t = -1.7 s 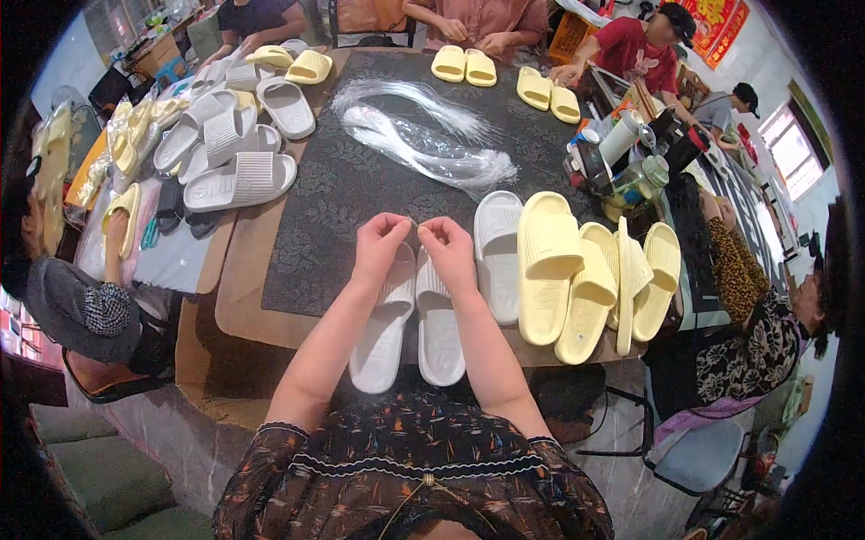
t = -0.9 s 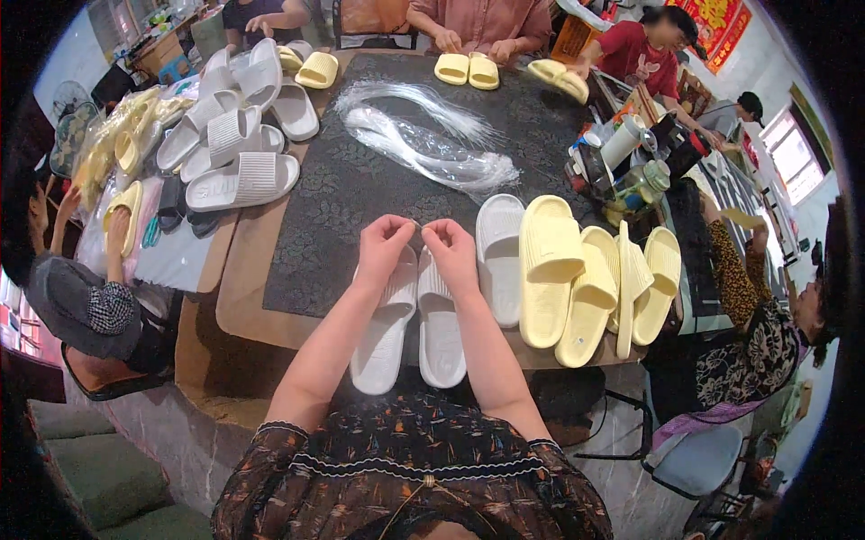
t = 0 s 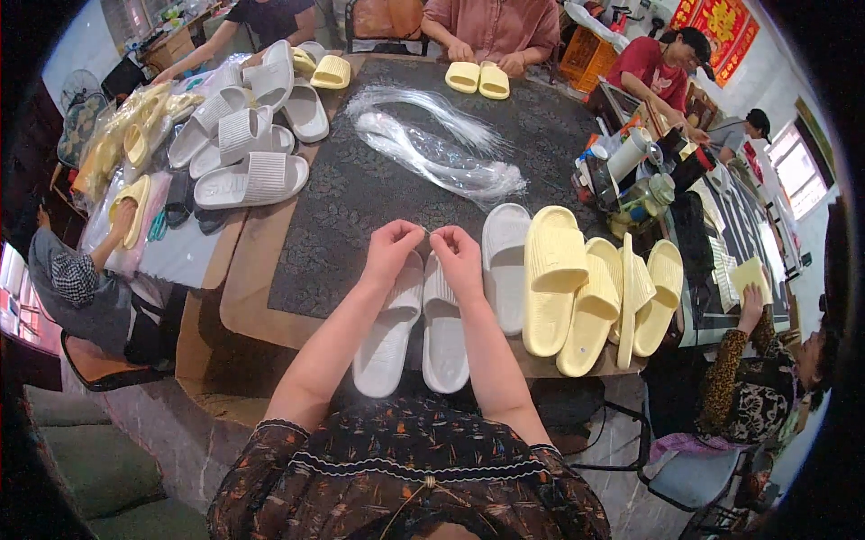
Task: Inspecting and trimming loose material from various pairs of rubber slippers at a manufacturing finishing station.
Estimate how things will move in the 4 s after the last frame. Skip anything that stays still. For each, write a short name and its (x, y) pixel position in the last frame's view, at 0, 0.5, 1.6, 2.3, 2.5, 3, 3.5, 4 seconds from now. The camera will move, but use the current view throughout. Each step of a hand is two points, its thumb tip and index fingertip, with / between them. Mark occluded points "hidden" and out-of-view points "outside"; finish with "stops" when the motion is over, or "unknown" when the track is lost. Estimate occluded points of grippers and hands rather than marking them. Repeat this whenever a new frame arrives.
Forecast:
pair of gray slippers: (416, 328) (416, 328) (416, 328) (416, 328) (415, 321) (416, 326) (435, 329) (639, 285)
gray ribbed slipper: (251, 181) (251, 181) (251, 181) (248, 182) (281, 202) (346, 203) (346, 203) (345, 238)
gray ribbed slipper: (232, 138) (232, 138) (232, 138) (232, 138) (232, 138) (394, 262) (376, 251) (394, 273)
left hand: (420, 232)/(421, 235) (424, 237)/(424, 240) (420, 228)/(421, 229) (266, 192)/(255, 187) (287, 198)/(285, 194) (394, 278)/(409, 249) (340, 230)/(339, 192) (359, 254)/(341, 248)
right hand: (433, 237)/(434, 236) (432, 239)/(433, 239) (435, 235)/(436, 235) (434, 326)/(439, 317) (418, 339)/(432, 321) (402, 316)/(432, 304) (423, 331)/(439, 328) (648, 300)/(655, 302)

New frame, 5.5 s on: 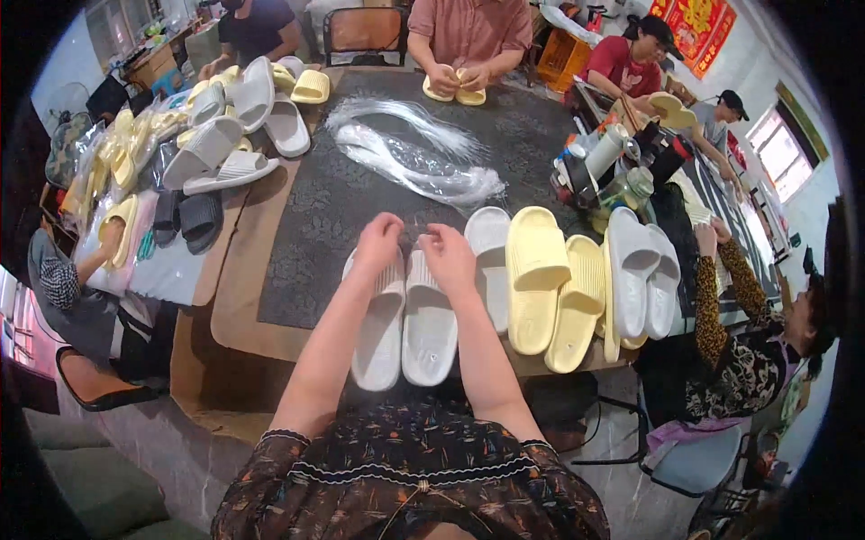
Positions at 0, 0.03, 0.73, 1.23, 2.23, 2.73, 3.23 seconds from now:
left hand: (399, 227)/(403, 225) (395, 223)/(399, 223) (407, 220)/(413, 217) (419, 228)/(420, 227) (424, 230)/(425, 234) stops

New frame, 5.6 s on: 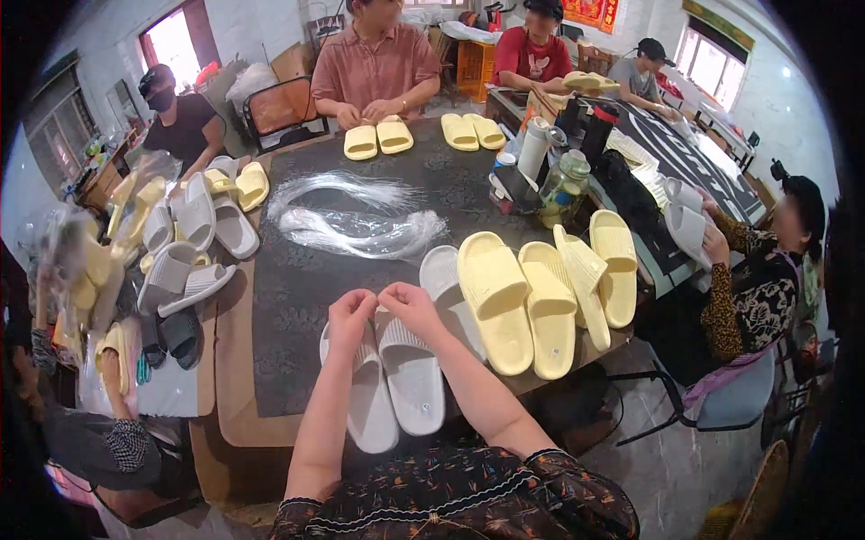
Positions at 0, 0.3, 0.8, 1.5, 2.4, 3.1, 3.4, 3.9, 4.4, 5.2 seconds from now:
clear plastic tie: (377, 298) (377, 298) (377, 297) (382, 294) (380, 295) (379, 296) (379, 295) (379, 295) (378, 297) (358, 291)
left hand: (373, 298)/(375, 298) (367, 295)/(370, 295) (368, 296)/(370, 296) (373, 293)/(375, 295) (374, 295)/(375, 295) (372, 297)/(374, 295) (371, 299)/(373, 298) (371, 298)/(374, 297) (371, 300)/(372, 299) (341, 287)/(345, 288)
right hand: (382, 297)/(381, 301) (382, 296)/(382, 299) (384, 295)/(383, 297) (388, 294)/(388, 295) (386, 294)/(386, 297) (386, 294)/(387, 296) (386, 296)/(386, 297) (385, 295)/(386, 298) (384, 296)/(385, 298) (379, 369)/(404, 361)

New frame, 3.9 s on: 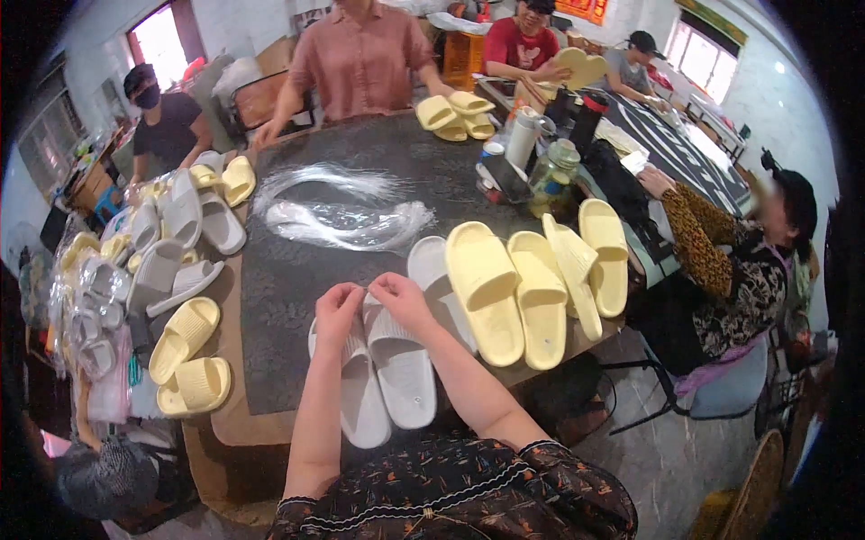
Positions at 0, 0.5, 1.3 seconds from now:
clear plastic tie: (366, 288) (365, 289) (344, 284)
left hand: (358, 290)/(361, 290) (358, 293)/(359, 292) (327, 281)/(332, 282)
right hand: (372, 288)/(373, 290) (371, 289)/(372, 290) (369, 362)/(393, 353)

